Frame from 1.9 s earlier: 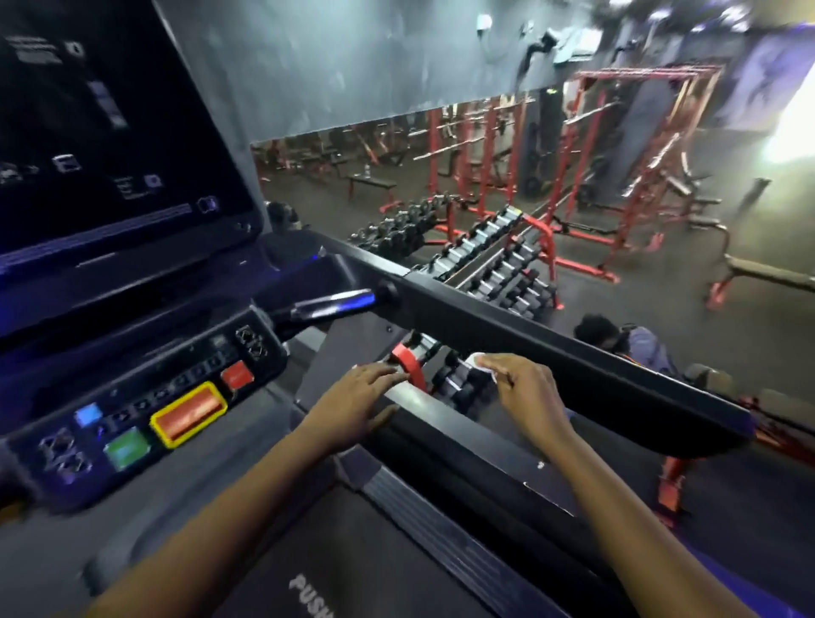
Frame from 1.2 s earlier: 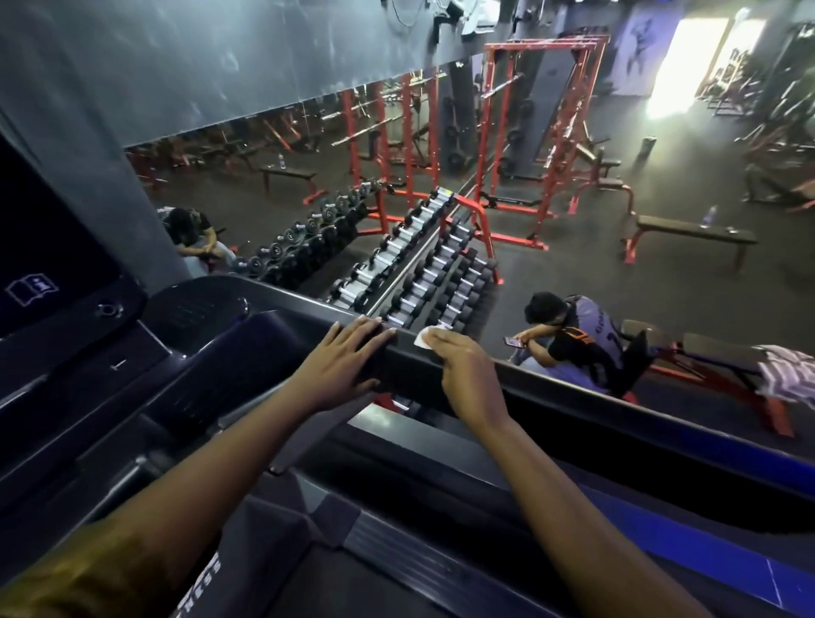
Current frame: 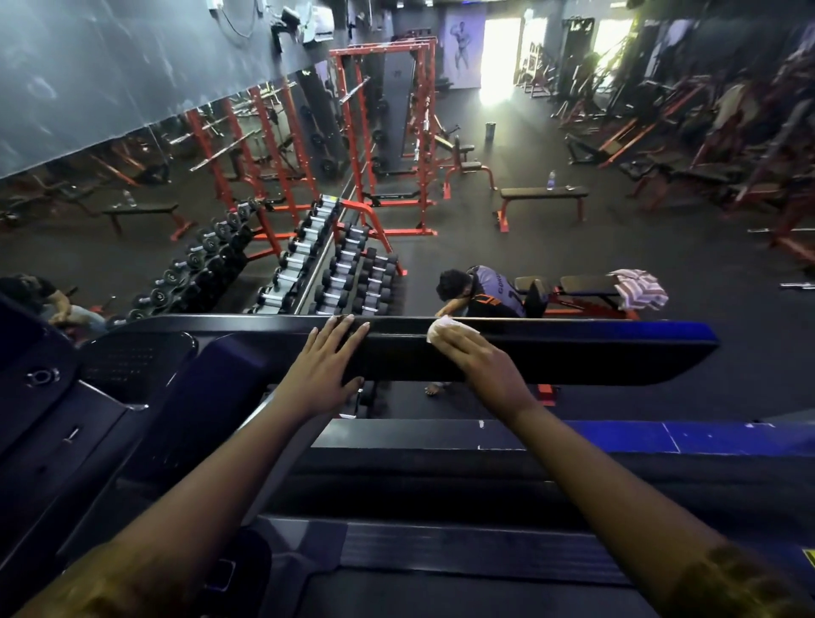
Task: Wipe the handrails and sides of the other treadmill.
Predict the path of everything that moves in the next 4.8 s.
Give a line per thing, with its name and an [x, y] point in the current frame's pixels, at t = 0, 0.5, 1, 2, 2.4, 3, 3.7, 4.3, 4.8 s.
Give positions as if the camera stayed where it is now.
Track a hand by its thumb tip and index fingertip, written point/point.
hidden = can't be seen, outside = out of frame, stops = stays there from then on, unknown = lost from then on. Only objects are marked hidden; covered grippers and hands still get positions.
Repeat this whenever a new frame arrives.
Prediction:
small white cleaning wipe: [444, 327] [444, 321] [510, 323] [402, 350] [475, 359] [576, 321] [636, 325] [659, 319] [709, 330]
left hand: [361, 377]/[362, 320] [360, 381]/[365, 323] [367, 375]/[376, 322] [360, 379]/[375, 325] [366, 384]/[383, 328] [483, 377]/[515, 326] [563, 364]/[581, 325] [579, 368]/[598, 325] [583, 366]/[599, 324]
right hand: [460, 367]/[432, 336] [456, 357]/[437, 331] [515, 339]/[502, 319] [416, 373]/[401, 364] [482, 381]/[466, 364] [578, 352]/[567, 324] [656, 365]/[635, 325] [677, 349]/[660, 308] [715, 363]/[712, 330]

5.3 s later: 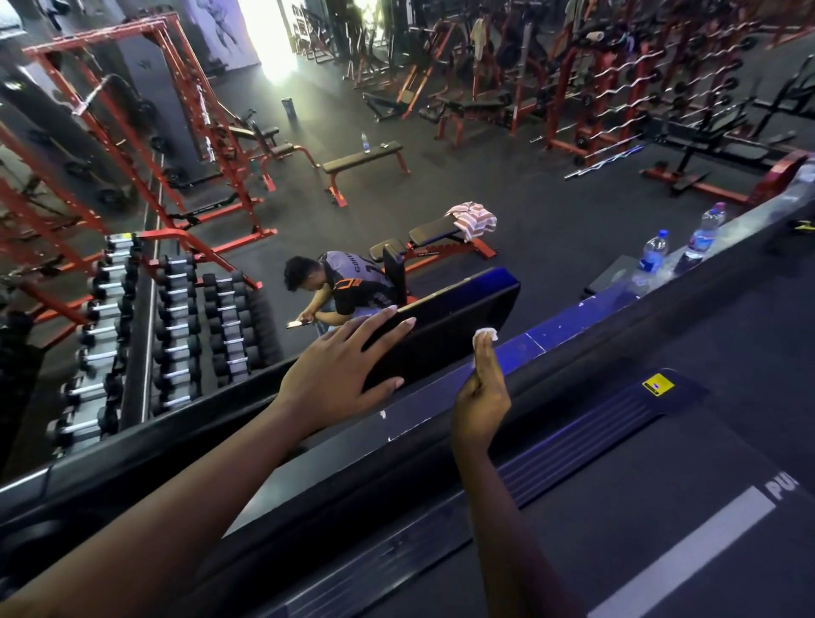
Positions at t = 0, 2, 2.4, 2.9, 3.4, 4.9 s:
small white cleaning wipe: [485, 335] [400, 383] [432, 360] [342, 407] [348, 394] [225, 467]
left hand: [402, 374]/[406, 314] [309, 416]/[329, 352] [310, 415]/[328, 353] [303, 430]/[318, 352] [232, 460]/[245, 387] [162, 515]/[153, 423]
right hand: [472, 372]/[485, 336] [390, 402]/[397, 378] [419, 382]/[438, 355] [337, 434]/[345, 395] [337, 423]/[340, 395] [222, 489]/[205, 459]

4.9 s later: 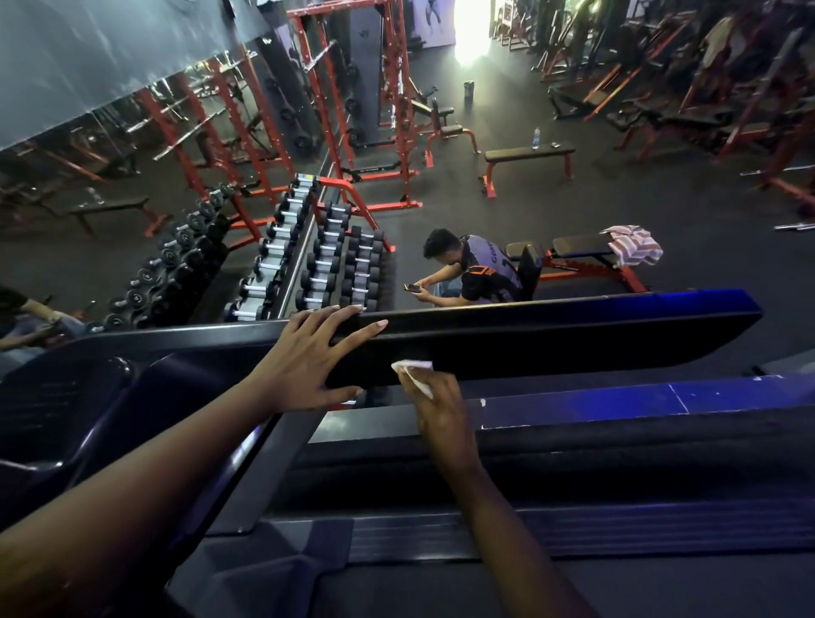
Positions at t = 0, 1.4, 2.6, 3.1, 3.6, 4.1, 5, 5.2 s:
small white cleaning wipe: [413, 372] [424, 375] [302, 341] [310, 342] [376, 358] [401, 315] [546, 303] [620, 305]
left hand: [363, 387]/[377, 316] [362, 392]/[379, 315] [303, 417]/[282, 351] [303, 420]/[282, 348] [301, 417]/[284, 346] [368, 396]/[352, 335] [479, 371]/[454, 314] [505, 368]/[490, 311]
right hand: [406, 389]/[400, 360] [433, 401]/[410, 376] [355, 371]/[348, 364] [363, 370]/[359, 361] [401, 383]/[405, 368] [432, 323]/[401, 323] [583, 345]/[539, 313] [654, 356]/[609, 315]

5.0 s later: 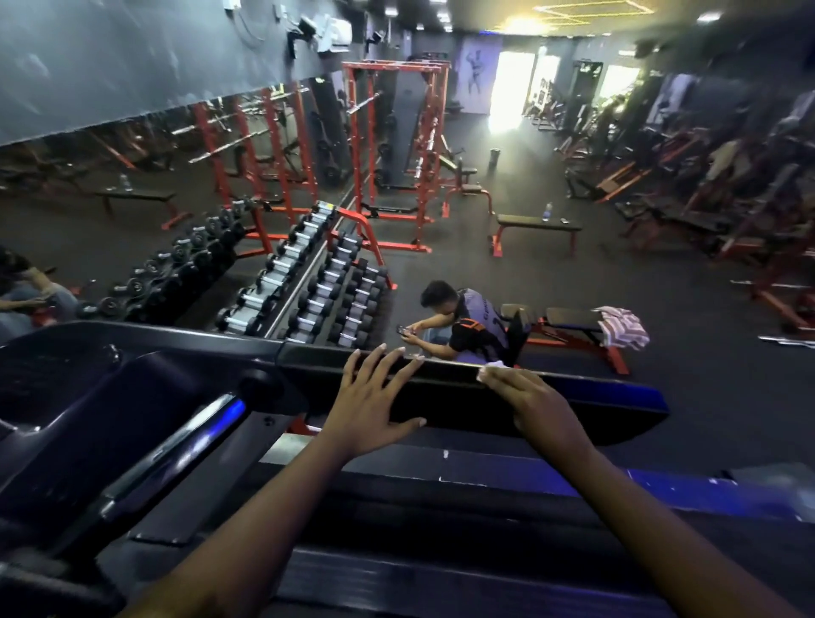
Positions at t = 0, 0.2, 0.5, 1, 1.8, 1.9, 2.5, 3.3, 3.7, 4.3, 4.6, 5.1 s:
small white cleaning wipe: [492, 368] [553, 382] [578, 381] [652, 389] [629, 437] [626, 449] [626, 450] outside outside outside outside outside
left hand: [423, 417]/[413, 363] [445, 419]/[443, 366] [525, 431]/[528, 380] [552, 420]/[554, 368] [625, 440]/[641, 387] [624, 441]/[641, 388] [625, 443]/[641, 388] outside/[725, 580] outside outside outside outside
right hand: [518, 411]/[483, 376] [575, 433]/[542, 389] [588, 413]/[572, 385] [670, 404]/[646, 385] [617, 449]/[642, 420] [621, 453]/[643, 424] [635, 459]/[633, 423] outside outside outside outside outside

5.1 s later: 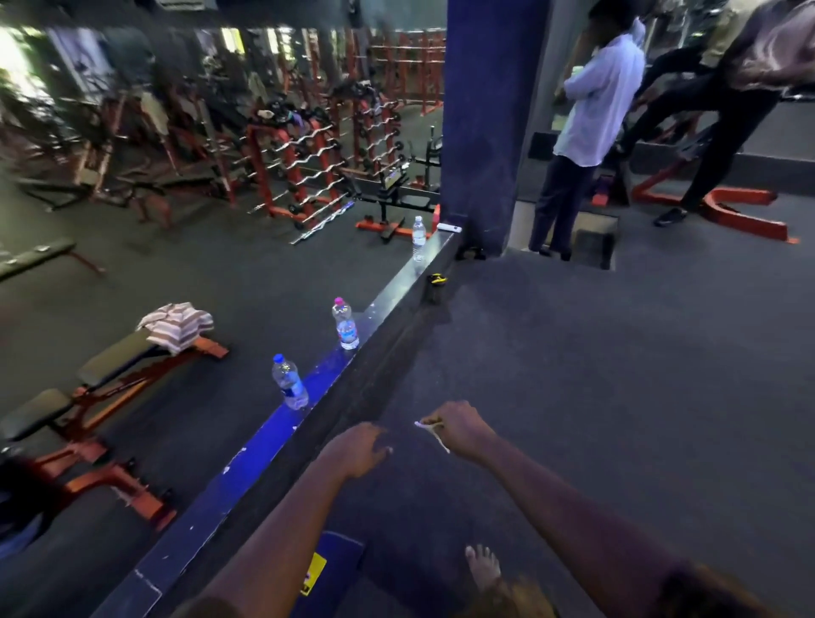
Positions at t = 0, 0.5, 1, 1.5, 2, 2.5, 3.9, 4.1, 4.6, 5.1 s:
small white cleaning wipe: [432, 433] [380, 412] [291, 443] [177, 485] outside outside hidden hidden hidden hidden
left hand: [387, 445]/[385, 426] [356, 449]/[346, 444] [278, 492]/[257, 495] [184, 559]/[160, 581] outside unknown
right hand: [426, 423]/[418, 419] [384, 404]/[368, 408] [290, 431]/[273, 450] [169, 478]/[157, 500] outside unknown

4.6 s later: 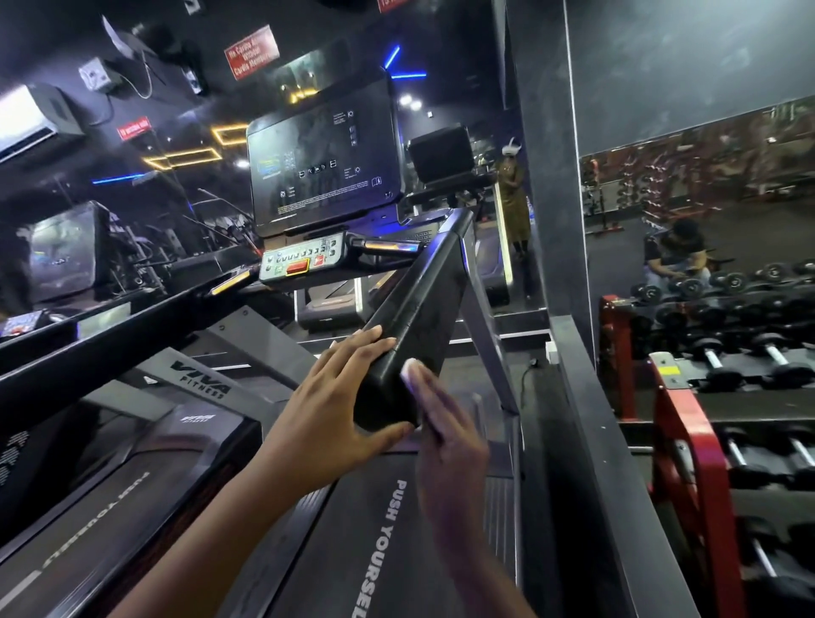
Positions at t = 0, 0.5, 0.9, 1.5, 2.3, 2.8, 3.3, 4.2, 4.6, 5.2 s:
small white cleaning wipe: [409, 372] [434, 356] [423, 328] [425, 324] [443, 334] [421, 301] [411, 287] [436, 259] [423, 297] [433, 321]
left hand: [416, 429]/[396, 338] [416, 419]/[402, 330] [432, 350]/[398, 282] [439, 355]/[397, 297] [436, 346]/[406, 289] [422, 345]/[410, 284] [434, 339]/[406, 287] [426, 327]/[415, 272] stops
right hand: [420, 402]/[424, 364] [439, 382]/[443, 349] [421, 365]/[425, 329] [434, 356]/[430, 325] [451, 356]/[443, 334] [427, 335]/[420, 307] [423, 305]/[412, 286] [443, 276]/[432, 261] [428, 327]/[423, 299] [438, 350]/[438, 317]

